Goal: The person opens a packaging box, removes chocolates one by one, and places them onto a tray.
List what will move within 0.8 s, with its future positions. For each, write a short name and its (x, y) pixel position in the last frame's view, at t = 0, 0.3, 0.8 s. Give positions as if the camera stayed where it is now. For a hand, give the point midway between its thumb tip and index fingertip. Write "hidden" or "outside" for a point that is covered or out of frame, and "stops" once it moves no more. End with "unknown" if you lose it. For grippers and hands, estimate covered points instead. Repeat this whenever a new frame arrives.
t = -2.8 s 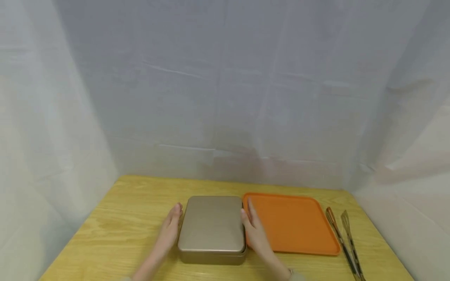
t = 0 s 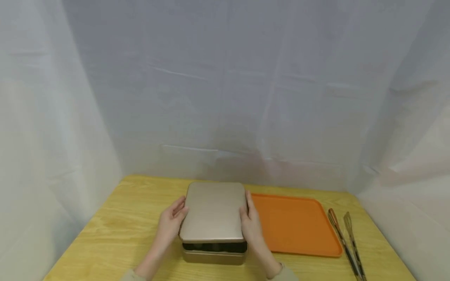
square gold tin lid: (214, 212) (215, 208) (214, 201)

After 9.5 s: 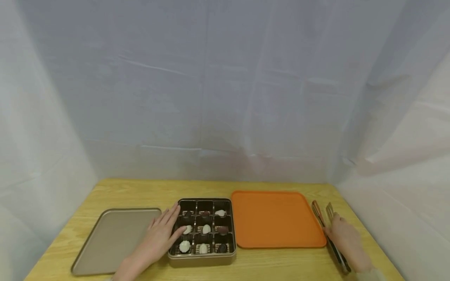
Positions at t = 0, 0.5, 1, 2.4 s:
metal tongs: (334, 237) (338, 227) (325, 213) (266, 207)
right hand: (321, 222) (325, 218) (306, 201) (250, 201)

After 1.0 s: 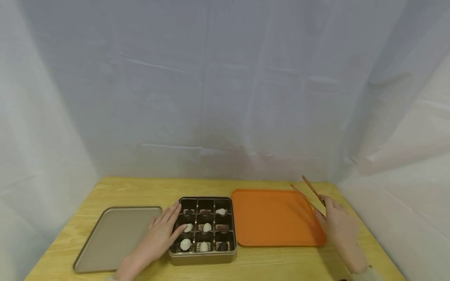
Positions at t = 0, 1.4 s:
metal tongs: (325, 212) (266, 206)
right hand: (307, 200) (250, 200)

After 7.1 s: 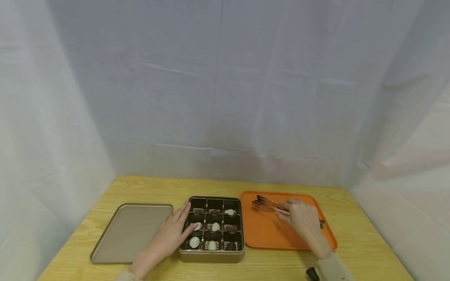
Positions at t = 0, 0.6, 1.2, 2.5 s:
metal tongs: (288, 212) (283, 209) (285, 211) (268, 203)
right hand: (271, 208) (266, 206) (267, 206) (253, 200)

